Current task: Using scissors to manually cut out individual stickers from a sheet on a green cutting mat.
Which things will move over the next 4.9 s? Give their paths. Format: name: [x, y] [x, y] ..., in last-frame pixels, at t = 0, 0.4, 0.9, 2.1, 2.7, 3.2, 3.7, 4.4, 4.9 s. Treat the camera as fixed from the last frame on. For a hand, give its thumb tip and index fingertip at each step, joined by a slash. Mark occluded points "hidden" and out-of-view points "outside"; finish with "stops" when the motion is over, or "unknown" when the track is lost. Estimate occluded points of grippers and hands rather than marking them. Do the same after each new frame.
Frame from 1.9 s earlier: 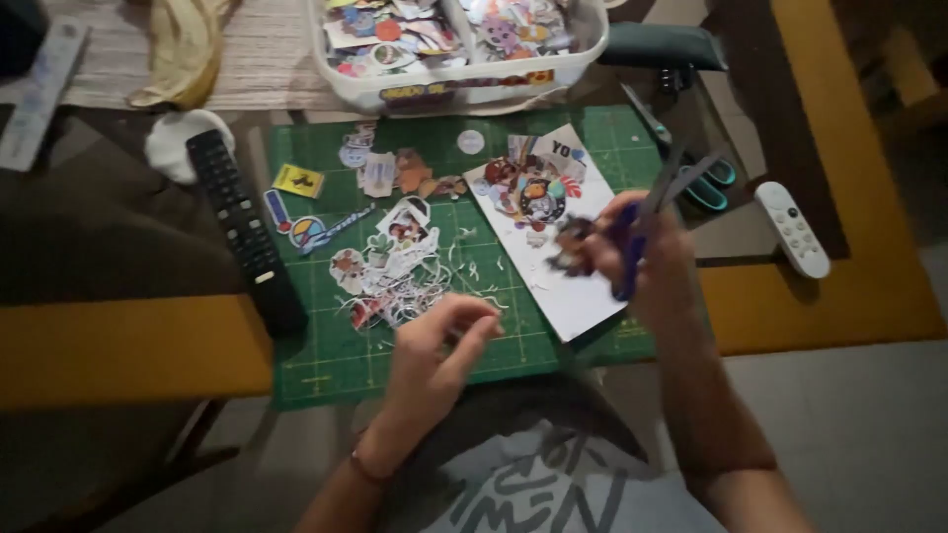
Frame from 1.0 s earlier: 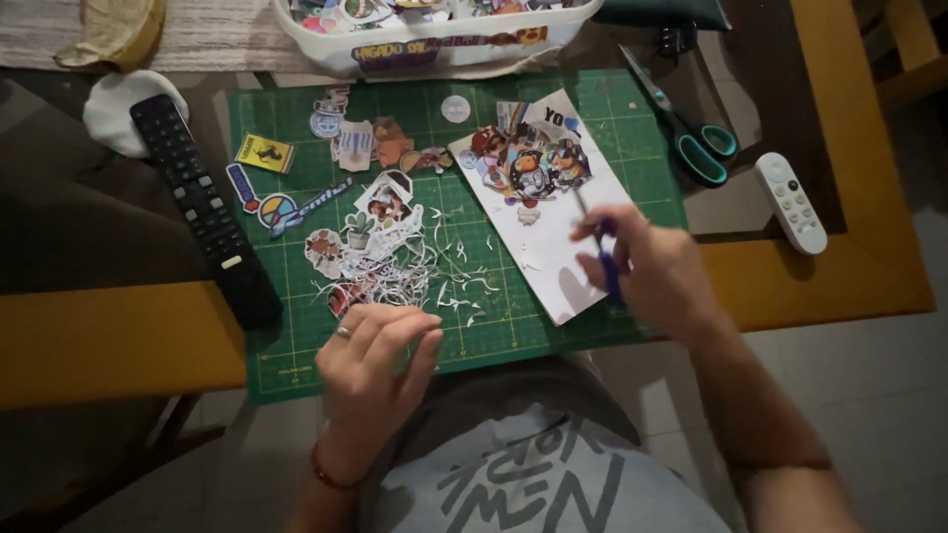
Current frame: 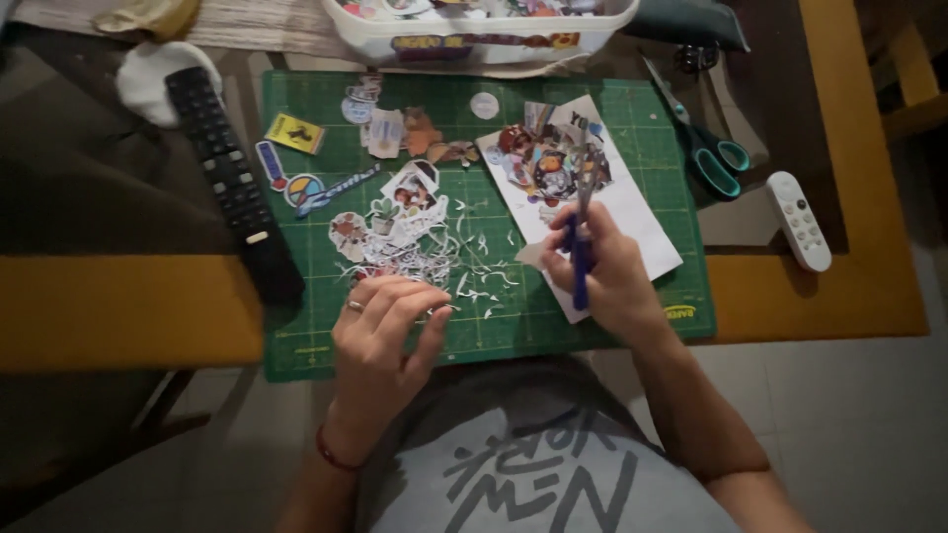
blue-handled scissors: [581, 222] [508, 240] [516, 266] [562, 274] [555, 275] [553, 276] [553, 278] [590, 233] [576, 238]
green potted plant sticker: [381, 216] [381, 216] [381, 216] hidden hidden [372, 208] [363, 181] [506, 265] [500, 257]
small white paper scrap: [530, 256] [487, 266] [498, 265] [498, 265] [498, 265] [498, 265] [498, 265] hidden hidden
pile of white paper trimmings: [415, 258] [423, 273] [449, 272] [435, 269] stops
left hand: [449, 309]/[450, 297] [406, 308]/[388, 262] [432, 315]/[443, 273] [382, 226]/[365, 196] [362, 215]/[367, 191] [372, 231]/[370, 198] [372, 191]/[378, 181] [524, 267]/[522, 225] [500, 267]/[496, 274]
right hand: [536, 257]/[548, 222] [494, 258]/[497, 205] [480, 291]/[477, 232] [520, 306]/[524, 263] [513, 311]/[521, 268] [513, 312]/[518, 269] [514, 315]/[520, 269] [521, 273]/[536, 232] [516, 280]/[525, 246]

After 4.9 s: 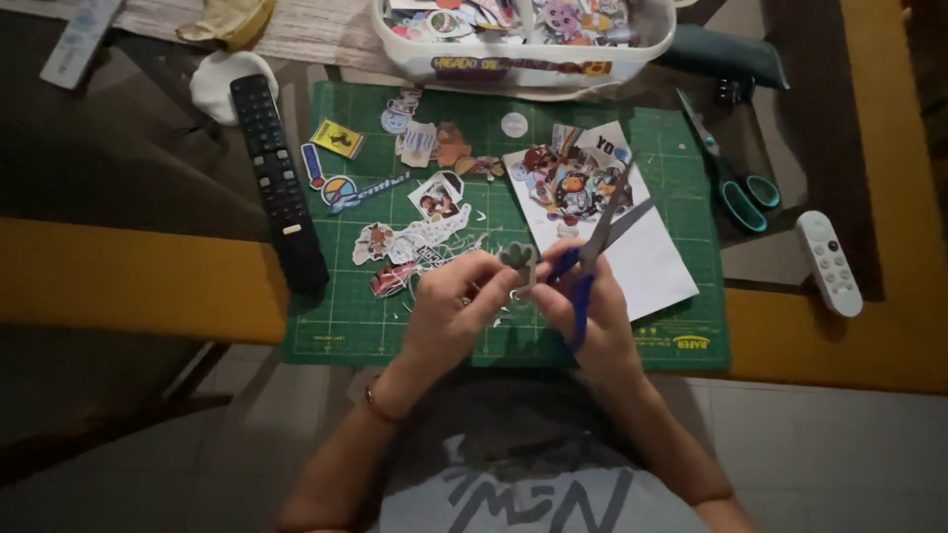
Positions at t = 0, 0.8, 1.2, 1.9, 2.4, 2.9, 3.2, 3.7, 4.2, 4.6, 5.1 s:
blue-handled scissors: [592, 255] [516, 314] [514, 312] [519, 309] [524, 304] [526, 309] [526, 310] [521, 317] [530, 318] [522, 322] [518, 324]
green potted plant sticker: [518, 266] [485, 254] [486, 253] [494, 256] [502, 261] [500, 263] [499, 263] [495, 260] [504, 271] stops
left hand: [517, 276]/[513, 283] [483, 262]/[480, 287] [485, 263]/[481, 284] [495, 268]/[491, 286] [501, 270]/[496, 287] [499, 271]/[495, 290] [493, 270]/[493, 286] [486, 264]/[491, 281] [499, 273]/[500, 287] stops
right hand: [531, 290]/[543, 259] [496, 386]/[492, 340] [503, 381]/[496, 345] [501, 379]/[496, 348] [507, 378]/[497, 344] [508, 380]/[505, 350] [515, 379]/[510, 352] [511, 385]/[505, 358] [521, 395]/[516, 361] [511, 394]/[505, 364] [514, 401]/[497, 362]

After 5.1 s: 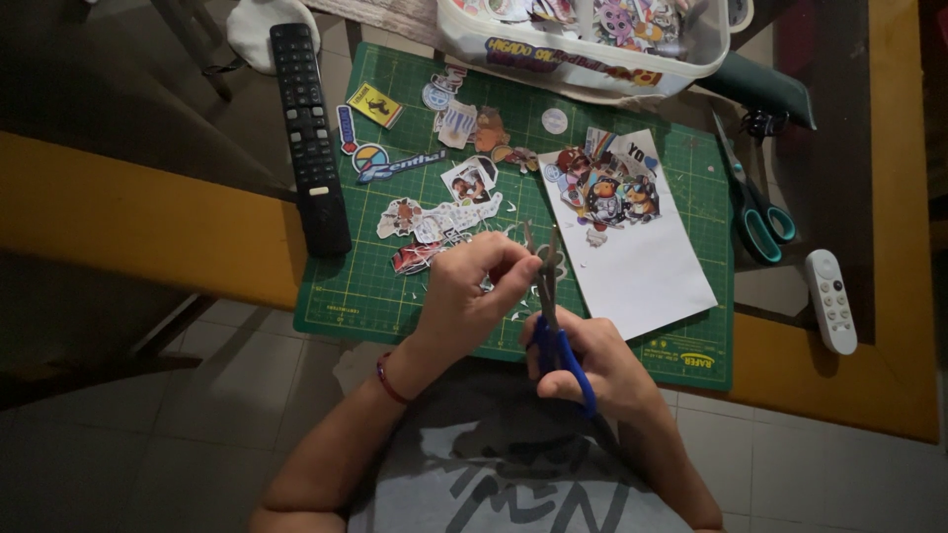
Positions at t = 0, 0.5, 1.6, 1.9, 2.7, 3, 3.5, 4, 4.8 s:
blue-handled scissors: [550, 315] [550, 313] [562, 299] stops
left hand: [537, 257]/[533, 274] [541, 259]/[532, 274] [546, 266]/[537, 291] [554, 271]/[536, 291] [552, 270]/[535, 296] [553, 269]/[535, 296] [543, 260]/[536, 285] [551, 267]/[538, 295] [538, 257]/[536, 283]
right hand: [540, 392]/[520, 352] [536, 385]/[525, 352] [551, 381]/[533, 345] [551, 381]/[527, 337] [555, 381]/[526, 340] [547, 377]/[529, 342] [555, 376]/[532, 343] [553, 377]/[529, 341] [550, 373]/[541, 346]

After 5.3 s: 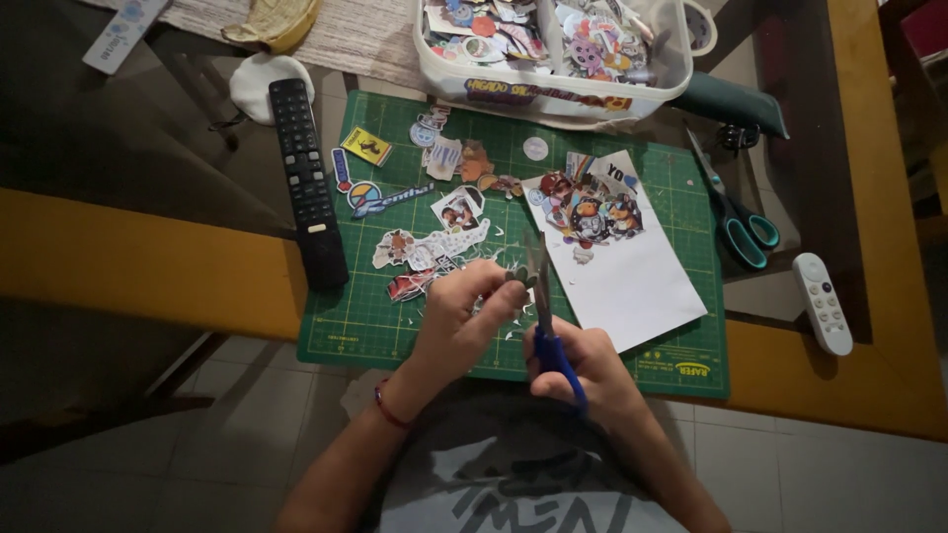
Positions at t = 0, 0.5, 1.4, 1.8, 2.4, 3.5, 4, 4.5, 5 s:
blue-handled scissors: [544, 323] [541, 322] [538, 327] [535, 327] [533, 326] [536, 329] [527, 333] stops
green potted plant sticker: [521, 281] [523, 284] [516, 278] [514, 274] [515, 276] [512, 271] [506, 272] stops
left hand: [520, 285]/[519, 304] [520, 287]/[516, 304] [510, 278]/[512, 290] [510, 276]/[510, 290] [510, 277]/[511, 290] [510, 278]/[505, 291] [501, 277]/[501, 288] stops
right hand: [527, 390]/[523, 366] [527, 397]/[513, 358] [529, 396]/[517, 369] [525, 400]/[511, 364] [528, 399]/[507, 357] [523, 395]/[515, 364] stops

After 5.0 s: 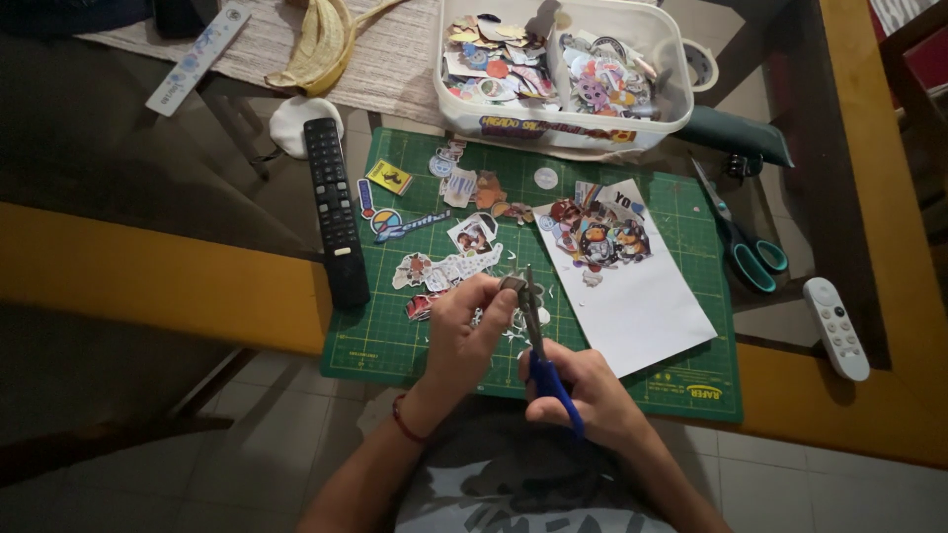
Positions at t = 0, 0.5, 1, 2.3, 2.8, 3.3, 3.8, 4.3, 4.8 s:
green potted plant sticker: [514, 287] [517, 291] [520, 293] [520, 294] [525, 308] [529, 306] [535, 310] stops
left hand: [510, 295]/[512, 309] [513, 296]/[513, 309] [517, 296]/[517, 309] [518, 297]/[515, 314] [539, 318]/[526, 330] [523, 302]/[524, 318] [535, 316]/[530, 332] stops
right hand: [525, 413]/[527, 383] [529, 415]/[523, 377] [541, 419]/[518, 378] [534, 417]/[520, 382] [546, 414]/[526, 382] stops

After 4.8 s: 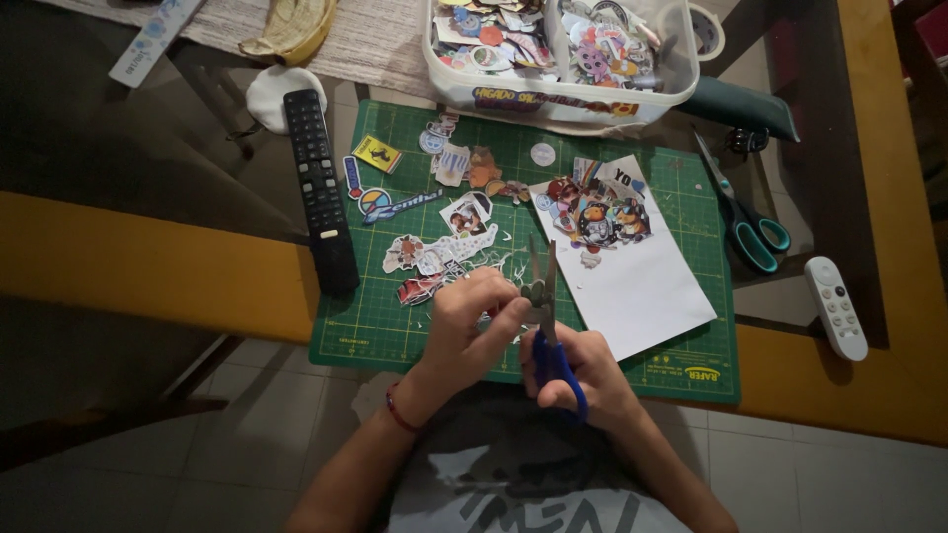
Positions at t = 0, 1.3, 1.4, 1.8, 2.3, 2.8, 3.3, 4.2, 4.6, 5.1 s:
green potted plant sticker: [533, 296] [526, 289] [525, 286] [512, 283] [515, 285] [513, 287] [507, 276] [506, 272] [510, 276] [512, 278]
left hand: [526, 298]/[523, 314] [525, 303]/[516, 307] [522, 293]/[520, 306] [500, 280]/[506, 295] [506, 281]/[510, 298] [528, 300]/[517, 304] [510, 283]/[506, 300] [505, 281]/[501, 300] [508, 283]/[504, 303] [510, 286]/[506, 306]

